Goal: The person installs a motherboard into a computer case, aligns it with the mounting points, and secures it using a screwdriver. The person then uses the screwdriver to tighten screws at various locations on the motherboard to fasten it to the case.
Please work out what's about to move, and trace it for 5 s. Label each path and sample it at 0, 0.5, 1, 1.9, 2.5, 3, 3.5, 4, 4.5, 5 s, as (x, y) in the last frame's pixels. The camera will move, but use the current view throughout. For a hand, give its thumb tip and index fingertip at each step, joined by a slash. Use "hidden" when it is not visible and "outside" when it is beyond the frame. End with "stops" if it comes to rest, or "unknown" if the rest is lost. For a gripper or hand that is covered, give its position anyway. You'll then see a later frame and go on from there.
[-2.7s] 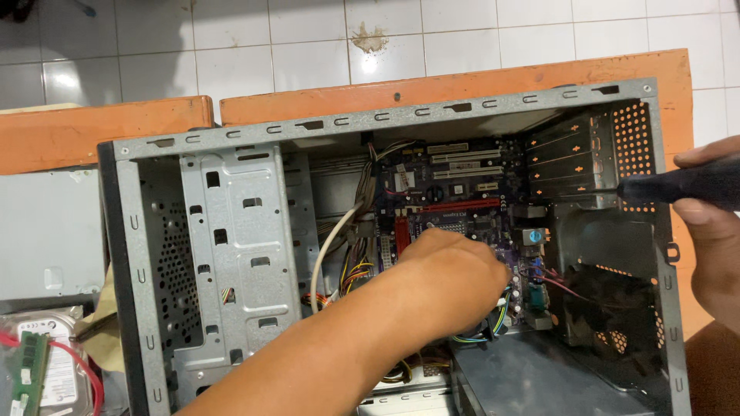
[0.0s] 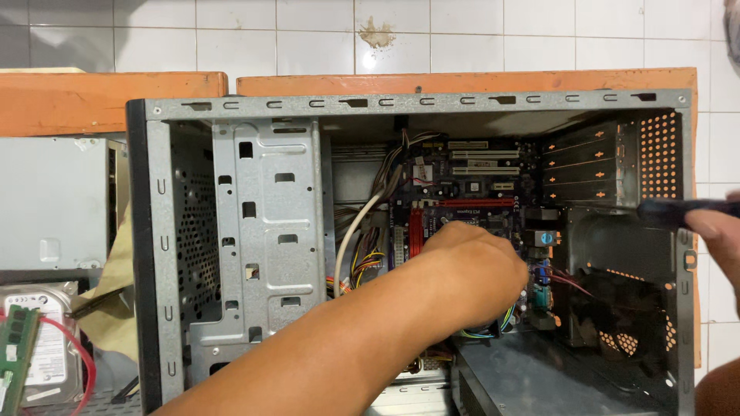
screwdriver with dark blue handle: hidden hidden (679, 204) outside outside outside (736, 250) (730, 258) (734, 242) (730, 245)
left hand: (484, 294)/(496, 302) (485, 285)/(496, 295) (493, 286)/(500, 293) (504, 287)/(520, 287) (514, 307)/(530, 289) (509, 301)/(524, 286) (507, 288)/(522, 274) (504, 290)/(522, 277) (507, 292)/(521, 279) (509, 297)/(524, 283)

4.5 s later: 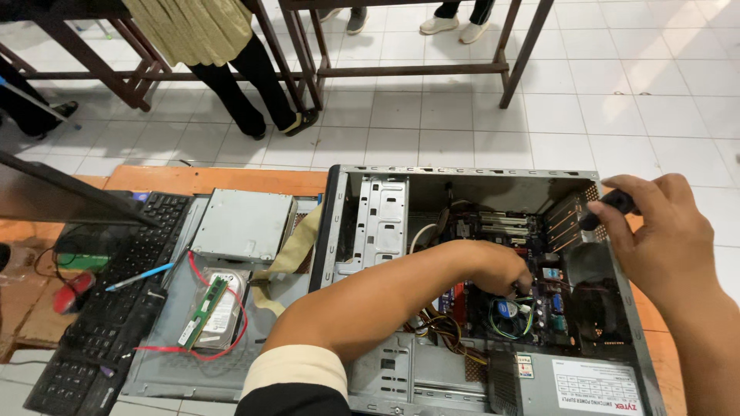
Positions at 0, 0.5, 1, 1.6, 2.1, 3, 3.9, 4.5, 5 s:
right hand: (598, 208)/(610, 181) (589, 207)/(612, 184) (597, 210)/(616, 190) (588, 221)/(604, 190) (593, 228)/(607, 191) (590, 215)/(638, 211) (602, 214)/(622, 185) (594, 211)/(632, 212) (591, 210)/(613, 191)

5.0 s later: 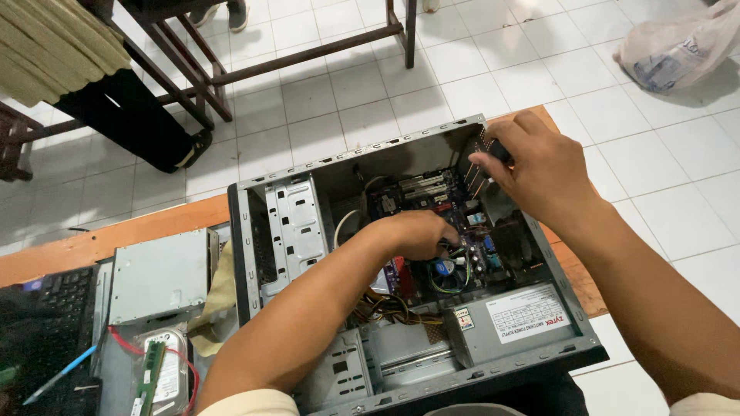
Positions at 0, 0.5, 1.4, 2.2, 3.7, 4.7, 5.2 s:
right hand: (473, 156)/(486, 131) (480, 154)/(481, 141) (483, 160)/(523, 142) (474, 158)/(518, 143) (492, 153)/(525, 137) (484, 159)/(519, 136) (464, 154)/(525, 137)

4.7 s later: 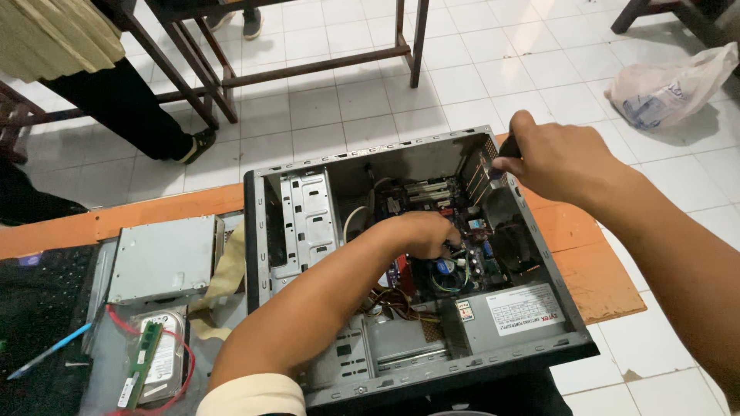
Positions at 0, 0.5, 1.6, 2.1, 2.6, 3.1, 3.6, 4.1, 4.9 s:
screwdriver with dark blue handle: (499, 165) (494, 164) (560, 139) (716, 201) (723, 267) (681, 285) (686, 284) (701, 251) (439, 180)
small metal screw: hidden hidden hidden (534, 263) (534, 263) (534, 263) (543, 253) (494, 195) hidden
left hand: (444, 256)/(451, 250) (442, 256)/(449, 252) (431, 245)/(434, 247) (448, 244)/(455, 240) (484, 212)/(485, 208) (534, 222)/(535, 216) (544, 233)/(546, 230) (617, 209)/(617, 202) (345, 165)/(354, 167)
right hand: (496, 161)/(528, 143) (477, 157)/(534, 145) (584, 124)/(620, 102) outside outside (703, 291)/(734, 287) (724, 291)/outside (733, 271)/(729, 264) (547, 199)/(542, 191)

